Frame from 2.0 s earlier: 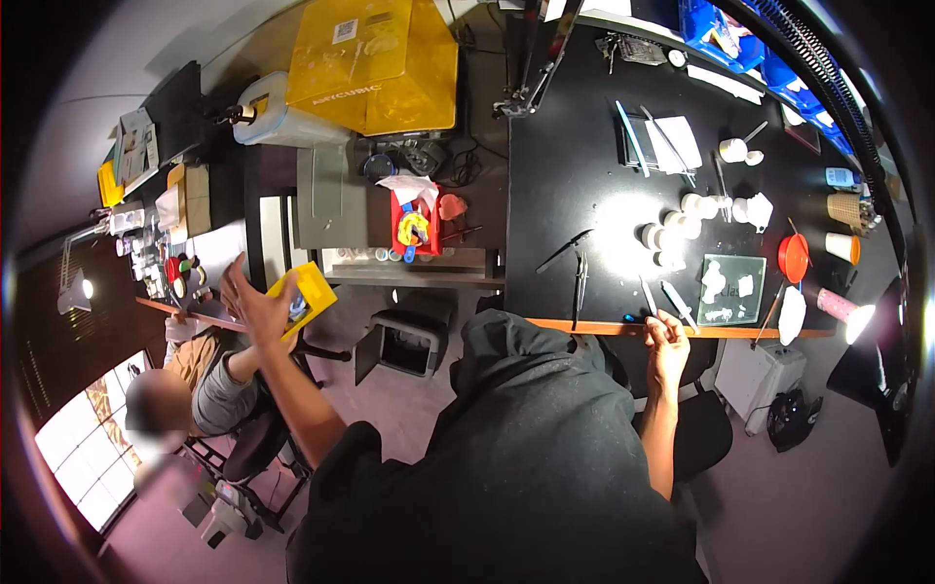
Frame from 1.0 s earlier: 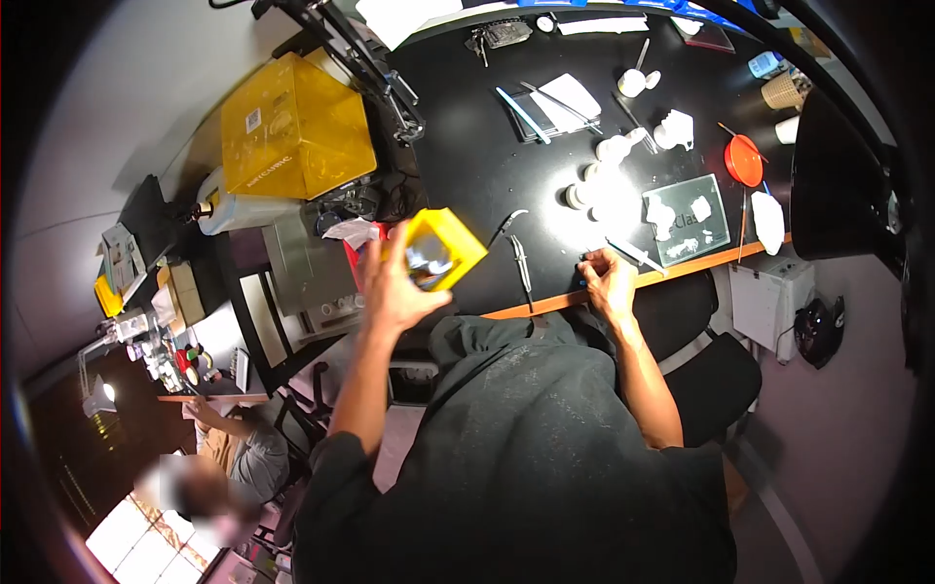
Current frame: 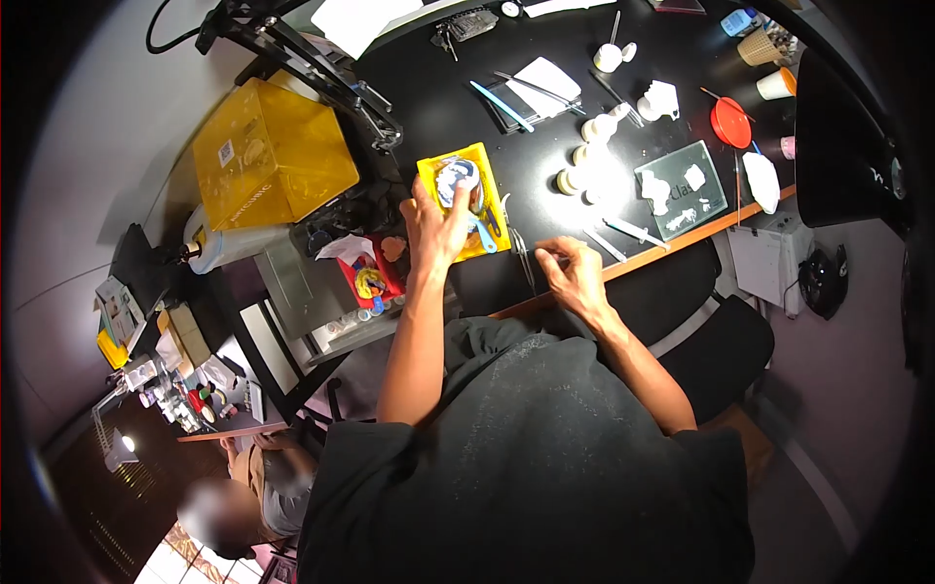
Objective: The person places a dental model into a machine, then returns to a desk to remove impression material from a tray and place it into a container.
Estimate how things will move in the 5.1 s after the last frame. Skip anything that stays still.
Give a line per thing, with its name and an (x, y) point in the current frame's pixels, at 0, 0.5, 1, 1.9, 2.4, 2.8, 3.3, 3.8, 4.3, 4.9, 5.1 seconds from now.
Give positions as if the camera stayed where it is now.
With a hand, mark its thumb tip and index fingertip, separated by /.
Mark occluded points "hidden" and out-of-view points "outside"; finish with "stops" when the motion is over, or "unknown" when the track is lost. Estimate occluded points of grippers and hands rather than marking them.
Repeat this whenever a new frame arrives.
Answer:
blue and white dental mold: (456, 180) (456, 180) (453, 186) (397, 164) (391, 230) (398, 234) (412, 259) (445, 282) (439, 289) (436, 288) (427, 288)
blue tray with orange-yellow impression: (476, 222) (476, 222) (476, 222) (471, 218) (498, 214) (522, 208) (492, 258) (468, 284) (461, 279) (457, 278) (443, 278)
left hand: (464, 188)/(424, 175) (456, 231)/(421, 198) (447, 205)/(446, 168) (390, 164)/(378, 148) (377, 221)/(379, 212) (386, 226)/(395, 210) (395, 260)/(407, 223) (466, 291)/(463, 256) (444, 273)/(453, 249) (448, 274)/(451, 250) (435, 275)/(437, 251)
right hand: (542, 253)/(543, 245) (508, 243)/(507, 222) (509, 240)/(507, 225) (509, 240)/(504, 224) (527, 232)/(527, 219) (567, 224)/(562, 223) (536, 260)/(531, 262) (507, 285)/(499, 290) (512, 276)/(507, 283) (518, 267)/(512, 282) (522, 252)/(523, 246)

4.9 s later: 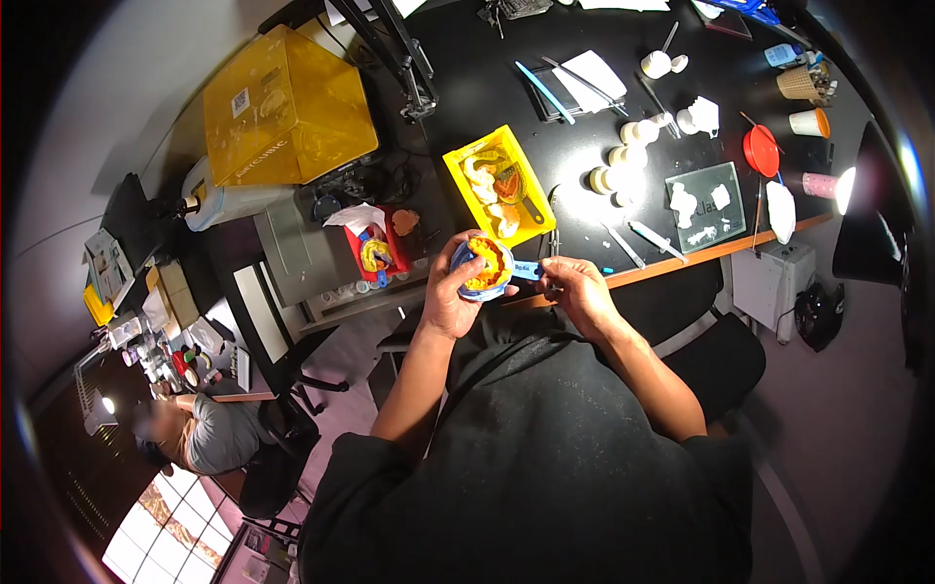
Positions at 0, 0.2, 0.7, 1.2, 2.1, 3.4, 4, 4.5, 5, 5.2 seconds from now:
blue and white dental mold: (465, 274) (454, 273) (445, 268) (446, 265) (437, 275) hidden hidden hidden hidden hidden
blue tray with orange-yellow impression: (485, 266) (471, 264) (466, 259) (469, 264) (455, 278) (426, 253) (427, 246) (432, 243) (427, 248) (424, 247)
blue tray with reddish impression: (508, 182) (508, 182) (502, 179) (548, 211) (478, 244) (443, 216) (444, 208) (441, 206) (434, 206) (431, 205)
small metal tray with yellow impression: (482, 168) (482, 168) (482, 168) (482, 168) (482, 168) (531, 244) (528, 237) (515, 218) (509, 212) hidden
left hand: (478, 262)/(482, 235) (463, 260)/(467, 235) (456, 256)/(462, 231) (461, 261)/(470, 229) (448, 275)/(465, 248) (404, 251)/(417, 220) (408, 241)/(419, 213) (417, 242)/(423, 211) (413, 249)/(417, 212) (411, 251)/(413, 214)
right hand: (547, 262)/(540, 276) (553, 247)/(554, 241) (522, 202)/(509, 160) (551, 242)/(559, 194) (504, 210)/(496, 187) (551, 259)/(542, 248) (543, 248)/(538, 233) (526, 229)/(529, 212) (513, 218)/(521, 203) (514, 220)/(521, 202)

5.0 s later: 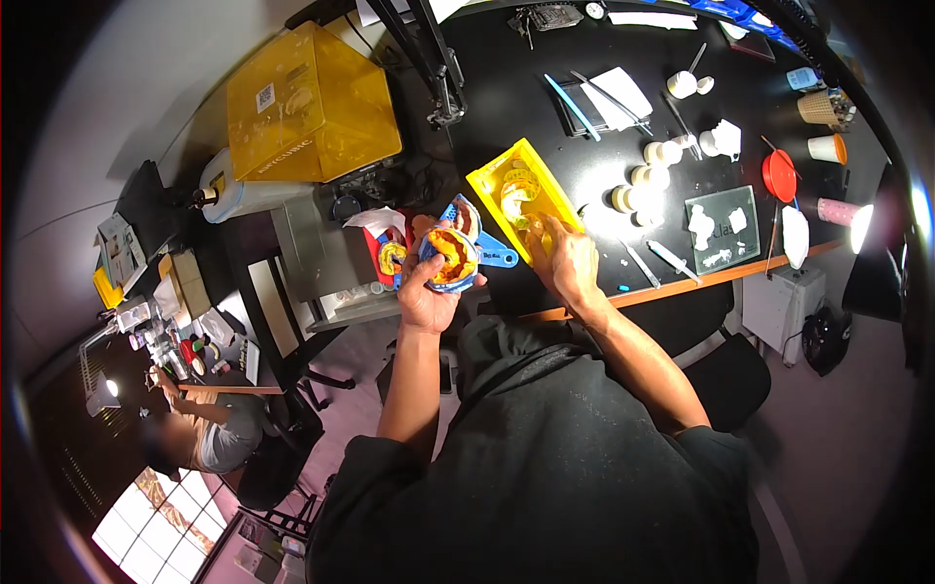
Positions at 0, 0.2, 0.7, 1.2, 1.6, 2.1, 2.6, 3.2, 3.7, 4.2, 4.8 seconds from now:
blue tray with orange-yellow impression: (450, 258) (447, 257) (447, 261) (456, 263) (459, 262) (459, 261) (458, 260) (460, 259) (458, 261) (481, 251) (488, 251)
small pink and white denture: (533, 225) (533, 224) (552, 223) (560, 238) (559, 247) (560, 251) (570, 249) (570, 250) (565, 250) (543, 233) (543, 234)
left hand: (437, 259)/(442, 222) (434, 261)/(438, 224) (435, 268)/(439, 224) (445, 276)/(452, 225) (449, 271)/(453, 223) (449, 270)/(453, 223) (449, 268)/(451, 220) (450, 268)/(452, 220) (449, 269)/(451, 222) (479, 254)/(466, 221) (480, 251)/(466, 227)
right hand: (536, 233)/(544, 218) (537, 235)/(544, 217) (565, 234)/(572, 224) (576, 245)/(584, 223) (574, 256)/(590, 226) (576, 262)/(595, 231) (588, 258)/(602, 234) (585, 259)/(594, 241) (580, 256)/(585, 245) (554, 242)/(557, 233) (555, 244)/(558, 236)

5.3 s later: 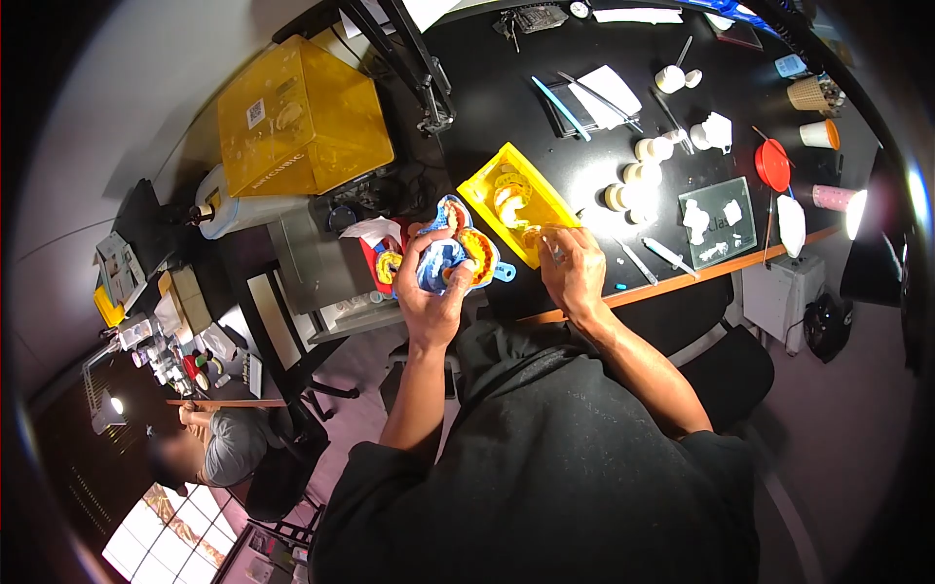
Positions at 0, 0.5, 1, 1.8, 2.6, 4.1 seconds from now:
blue and white dental mold: (441, 266) (457, 259) (479, 258) (459, 255) stops
blue tray with orange-yellow impression: (476, 257) (498, 256) (546, 238) (583, 238) (581, 246) (577, 270)
blue tray with reddish impression: (453, 215) (478, 210) (493, 212) (471, 208) stops
left hand: (469, 267)/(449, 235) (483, 261)/(470, 227) (434, 232)/(478, 214) (418, 230)/(459, 212) (415, 230)/(459, 204) (412, 233)/(454, 203)
right hand: (547, 246)/(548, 233) (527, 264)/(520, 262) (570, 263)/(560, 256) (602, 269)/(598, 260) (601, 275)/(596, 264) (597, 288)/(588, 277)

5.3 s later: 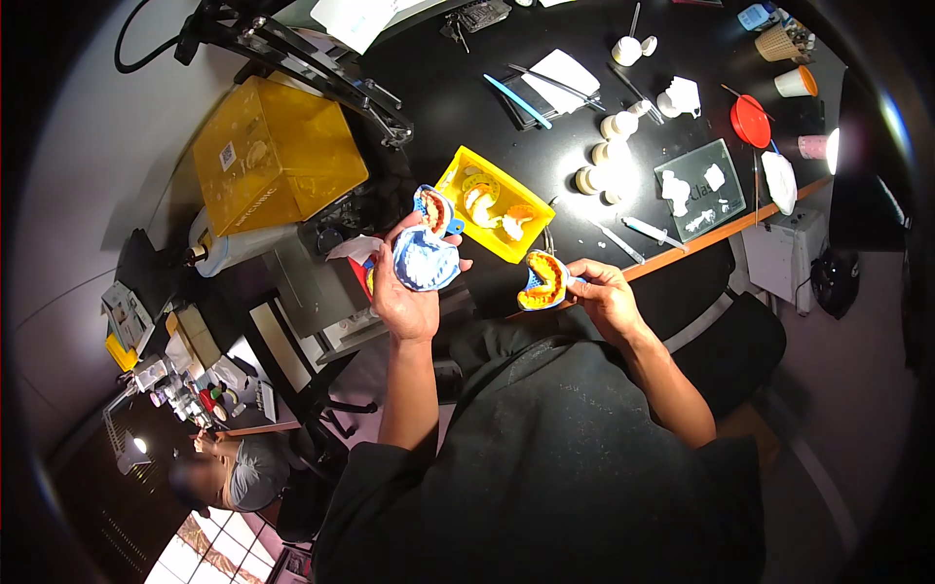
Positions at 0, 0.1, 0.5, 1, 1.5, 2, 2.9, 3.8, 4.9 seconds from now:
blue and white dental mold: (425, 258) (425, 258) (423, 260) (421, 261) (423, 261) (424, 261) (425, 259) (473, 225) (483, 216)
blue tray with orange-yellow impression: (544, 280) (544, 280) (543, 277) (540, 274) (538, 273) (537, 271) (538, 267) (550, 253) (556, 251)
blue tray with reddish impression: (434, 209) (434, 209) (431, 210) (428, 211) (430, 211) (431, 211) (431, 208) (484, 187) (473, 184)
right hand: (569, 281)/(560, 277) (569, 281)/(560, 277) (569, 279)/(560, 275) (568, 278)/(560, 274) (568, 277)/(560, 274) (568, 277)/(558, 273) (569, 275)/(559, 271) (578, 267)/(570, 261) (582, 266)/(574, 260)

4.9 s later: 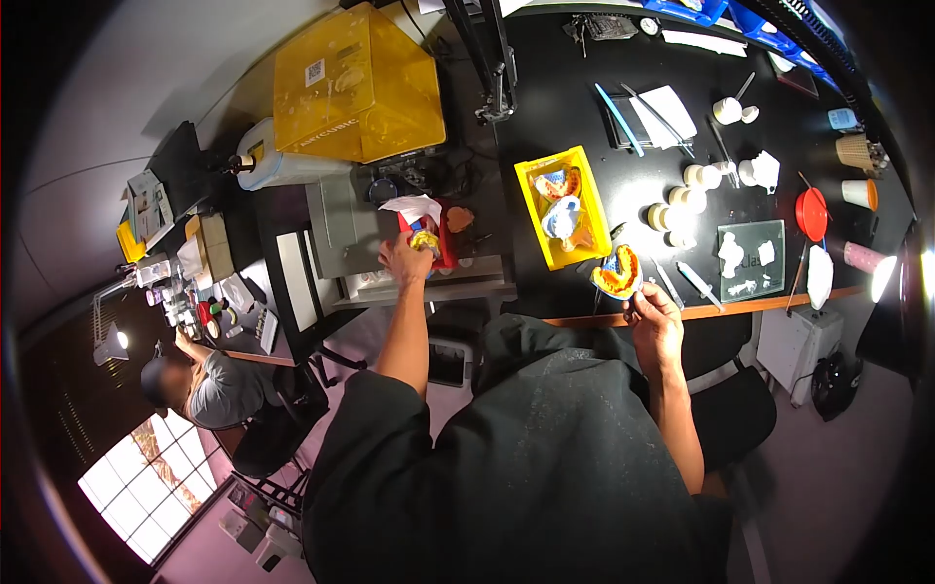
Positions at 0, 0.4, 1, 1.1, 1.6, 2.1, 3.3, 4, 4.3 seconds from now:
blue tray with yellow impression: (424, 241) (423, 242) (405, 255) (403, 256) (417, 246) (417, 247) (400, 257) (407, 250) (412, 243)
left hand: (424, 249)/(410, 234) (425, 254)/(411, 235) (402, 257)/(395, 241) (402, 258)/(395, 242) (415, 251)/(408, 234) (431, 256)/(408, 241) (402, 259)/(386, 256) (412, 256)/(395, 250) (420, 248)/(402, 242)

